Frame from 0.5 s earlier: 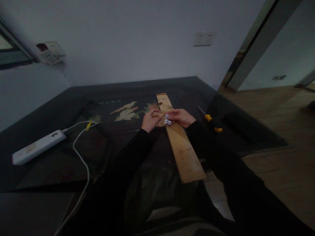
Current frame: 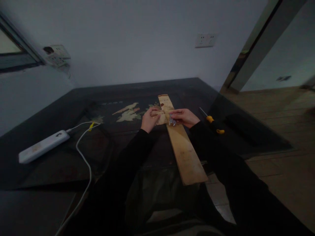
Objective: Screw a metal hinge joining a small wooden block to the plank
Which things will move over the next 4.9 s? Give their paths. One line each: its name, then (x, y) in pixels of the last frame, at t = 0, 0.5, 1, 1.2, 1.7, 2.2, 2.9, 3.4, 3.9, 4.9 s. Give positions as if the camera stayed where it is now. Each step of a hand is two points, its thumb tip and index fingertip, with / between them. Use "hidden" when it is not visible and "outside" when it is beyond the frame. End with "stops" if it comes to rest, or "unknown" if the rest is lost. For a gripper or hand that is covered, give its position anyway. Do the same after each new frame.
small square wooden block: (161, 118) (112, 117) (112, 123) stops
left hand: (160, 115)/(159, 111) (114, 117)/(114, 111) (113, 121)/(114, 116) (116, 122)/(117, 119) (156, 116)/(158, 114) (167, 121)/(169, 121) (170, 124)/(172, 123) (174, 128)/(173, 126) (174, 127)/(173, 127) (168, 121)/(169, 118)
right hand: (171, 118)/(170, 114) (171, 118)/(170, 115) (171, 119)/(169, 117) (171, 119)/(169, 117) (172, 119)/(169, 116) (172, 119)/(172, 117) (172, 123)/(172, 121) (172, 125)/(173, 120) stops

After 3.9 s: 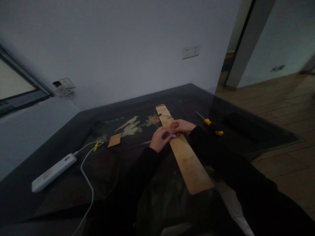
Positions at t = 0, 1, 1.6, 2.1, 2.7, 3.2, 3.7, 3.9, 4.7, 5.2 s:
small metal screw: hidden hidden hidden hidden (128, 139) (120, 146) stops
left hand: (172, 135)/(171, 135) (166, 130)/(166, 127) (169, 133)/(170, 131) (168, 132)/(169, 131) (130, 135)/(129, 135) (118, 147)/(117, 147) (114, 146)/(114, 145) (113, 145)/(114, 143) (171, 130)/(171, 128) (169, 131)/(170, 130)

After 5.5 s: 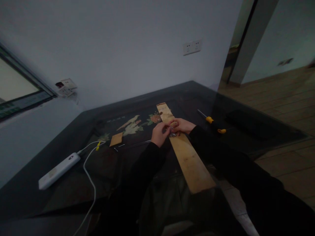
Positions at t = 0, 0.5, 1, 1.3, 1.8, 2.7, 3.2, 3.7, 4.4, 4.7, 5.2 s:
metal hinge: (174, 134) (174, 134) (175, 133) (174, 132) (173, 132) (167, 130) (143, 145) (123, 158) stops
long wooden plank: (182, 146) (182, 146) (182, 146) (182, 146) (182, 146) (182, 146) (182, 146) (182, 146) (182, 146) (178, 144) (170, 141)
left hand: (169, 128)/(170, 128) (169, 132)/(170, 130) (174, 135)/(173, 134) (171, 130)/(172, 129) (119, 139)/(120, 138) (118, 147)/(121, 144) (114, 145)/(118, 143) (115, 145)/(118, 141) (116, 142)/(118, 139) (120, 139)/(119, 135) (120, 138)/(120, 135)
right hand: (171, 133)/(169, 125) (171, 132)/(169, 124) (171, 131)/(170, 124) (171, 132)/(169, 125) (171, 132)/(169, 125) (165, 131)/(163, 125) unknown

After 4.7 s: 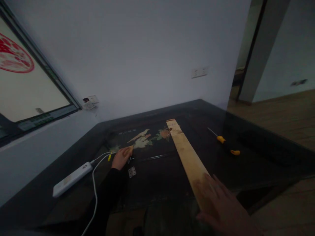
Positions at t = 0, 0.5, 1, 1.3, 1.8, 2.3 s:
long wooden plank: (190, 162) (181, 159) (154, 150) (144, 150) stops
right hand: (198, 213)/(196, 183) (194, 201)/(184, 179) (157, 183)/(153, 167) (138, 179)/(141, 164) (137, 172)/(142, 158) (223, 145)/(220, 137)

